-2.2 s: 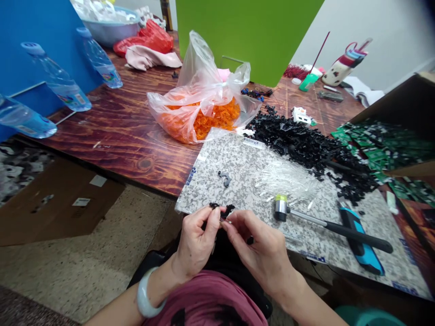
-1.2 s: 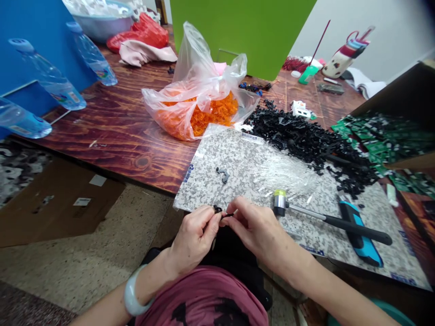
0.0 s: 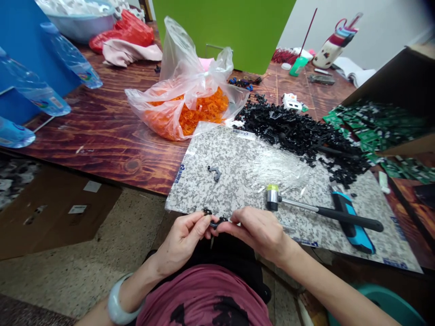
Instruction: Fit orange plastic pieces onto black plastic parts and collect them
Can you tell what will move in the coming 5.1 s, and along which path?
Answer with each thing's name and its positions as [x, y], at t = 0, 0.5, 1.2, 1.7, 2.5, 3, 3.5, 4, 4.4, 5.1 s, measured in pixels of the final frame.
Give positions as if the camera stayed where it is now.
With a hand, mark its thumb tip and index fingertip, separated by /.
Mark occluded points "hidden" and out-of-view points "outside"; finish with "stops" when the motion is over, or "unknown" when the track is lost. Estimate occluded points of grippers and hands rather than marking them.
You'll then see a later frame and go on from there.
black plastic part: [215, 220] [215, 212] [213, 214] [214, 213] [216, 211] [215, 206] [216, 203] [219, 203] stops
left hand: [211, 219]/[219, 227] [212, 211]/[219, 220] [210, 212]/[220, 224] [211, 214]/[217, 232] [215, 215]/[221, 230] [215, 209]/[224, 208] [215, 208]/[225, 208] [219, 208]/[228, 212] [219, 207]/[225, 220] [218, 205]/[227, 209]
right hand: [224, 230]/[233, 230] [220, 219]/[223, 213] [224, 214]/[220, 215] [221, 220]/[218, 207] [222, 219]/[220, 205] [228, 214]/[224, 206] [223, 221]/[218, 222] [224, 219]/[218, 229] [224, 218]/[222, 232] [227, 217]/[224, 218]

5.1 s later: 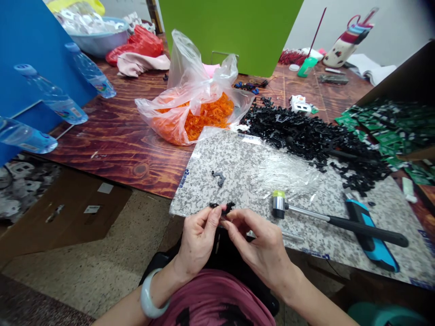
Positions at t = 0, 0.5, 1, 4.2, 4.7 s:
black plastic part: [224, 208] [223, 216] [221, 228] hidden [215, 215]
left hand: [221, 211]/[230, 216] [219, 218]/[220, 236] [220, 227]/[221, 246] unknown
right hand: [229, 224]/[226, 225] [231, 224]/[229, 220] [230, 236]/[236, 233] unknown

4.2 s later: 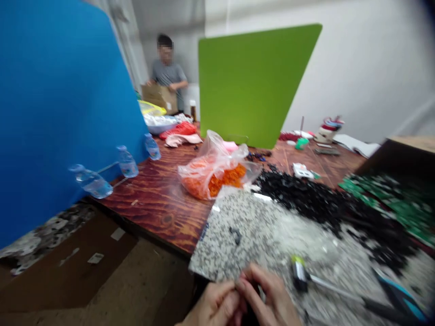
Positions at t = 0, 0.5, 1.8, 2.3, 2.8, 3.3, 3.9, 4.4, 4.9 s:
black plastic part: hidden [238, 276] [225, 255] [224, 256] [223, 256] [226, 252] [233, 262] [234, 269] [235, 266]
orange plastic piece: hidden hidden hidden hidden [234, 196] [242, 218] [235, 269] stops
orange plastic piece: hidden hidden hidden hidden [237, 202] [243, 207] [253, 214] stops

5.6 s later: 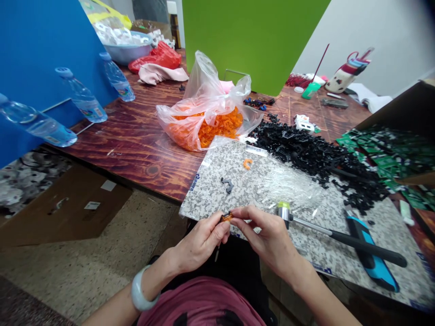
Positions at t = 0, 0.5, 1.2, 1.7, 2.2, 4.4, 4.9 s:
black plastic part: [226, 215] [228, 222] [230, 229] [230, 233] [231, 229] hidden hidden
orange plastic piece: [228, 218] [229, 227] [230, 234] [230, 238] [231, 233] hidden hidden
left hand: [228, 224]/[227, 239] [227, 230]/[227, 247] [230, 237]/[226, 256] [229, 240]/[226, 258] [229, 236]/[226, 254] [229, 236]/[232, 245] unknown
right hand: [235, 221]/[232, 220] [234, 228]/[229, 223] [238, 235]/[233, 238] [235, 238]/[233, 241] [235, 239]/[233, 233] unknown

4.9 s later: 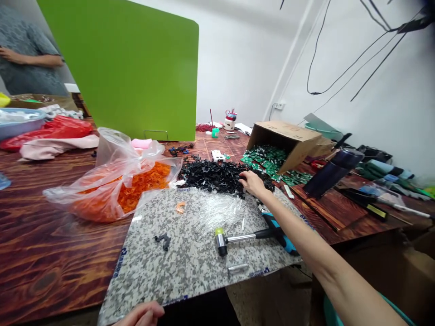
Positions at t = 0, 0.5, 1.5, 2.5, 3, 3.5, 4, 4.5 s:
black plastic part: hidden [240, 183] [159, 285] [151, 277] [157, 279] [156, 285] [157, 287] [152, 282]
right hand: [238, 178]/[240, 174] [240, 181]/[242, 182] [200, 210]/[205, 214] [176, 267]/[176, 269] [164, 293]/[161, 304] [160, 300]/[160, 314] [157, 303]/[161, 322] [159, 307]/[159, 308]

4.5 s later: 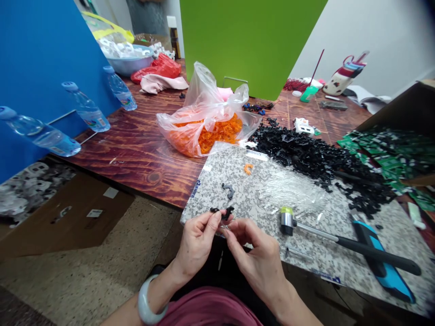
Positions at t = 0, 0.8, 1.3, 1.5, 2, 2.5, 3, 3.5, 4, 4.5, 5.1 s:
black plastic part: [224, 213] [228, 225] [228, 236] [228, 241] [230, 238] [230, 234] [228, 235] [228, 233] [229, 233] stops
left hand: [222, 215]/[230, 222] [226, 227]/[226, 244] [228, 238]/[227, 257] [226, 240]/[231, 253] [226, 236]/[234, 245] [228, 232]/[235, 240] [232, 238]/[235, 241] [232, 236]/[234, 238] [230, 230]/[235, 239] [231, 229]/[236, 240] [234, 231]/[240, 236]
right hand: [228, 233]/[228, 234] [236, 231]/[232, 229] [237, 240]/[236, 239] [239, 248]/[247, 252] [241, 250]/[247, 255] [240, 244]/[241, 241] [238, 240]/[233, 240] [237, 238]/[233, 237] [236, 243]/[233, 233] [239, 239]/[234, 232] [243, 234]/[237, 226]

